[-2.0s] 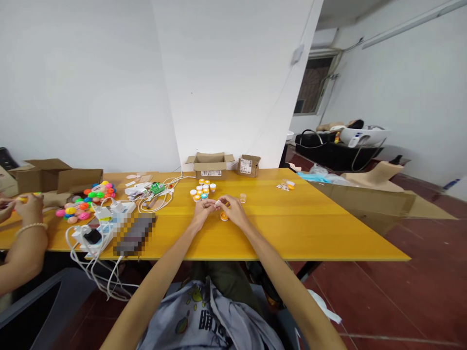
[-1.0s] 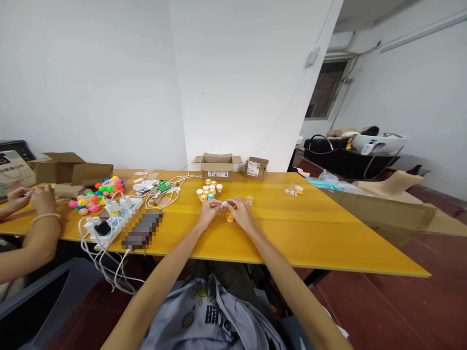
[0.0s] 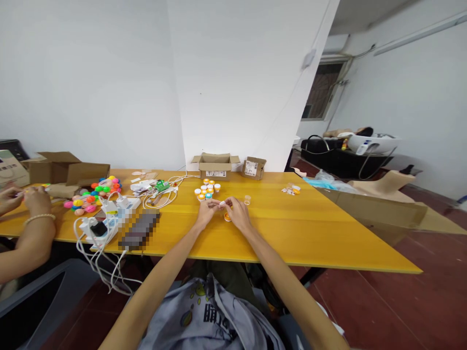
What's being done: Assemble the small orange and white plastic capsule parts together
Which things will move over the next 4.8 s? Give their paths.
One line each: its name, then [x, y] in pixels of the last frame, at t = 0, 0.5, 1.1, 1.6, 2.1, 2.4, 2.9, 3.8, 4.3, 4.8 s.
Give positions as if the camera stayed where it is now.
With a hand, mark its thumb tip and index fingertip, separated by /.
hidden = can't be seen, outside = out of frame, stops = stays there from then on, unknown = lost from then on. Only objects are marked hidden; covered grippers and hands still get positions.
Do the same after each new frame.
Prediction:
small white plastic piece: [222, 204] [222, 204] [222, 204] [222, 204] [223, 202] [230, 199] [228, 205] hidden hidden hidden
left hand: [224, 206]/[221, 205] [224, 207]/[220, 205] [224, 207]/[220, 205] [224, 207]/[220, 205] [226, 206]/[222, 204] [233, 219]/[228, 205] [228, 217]/[227, 212] stops

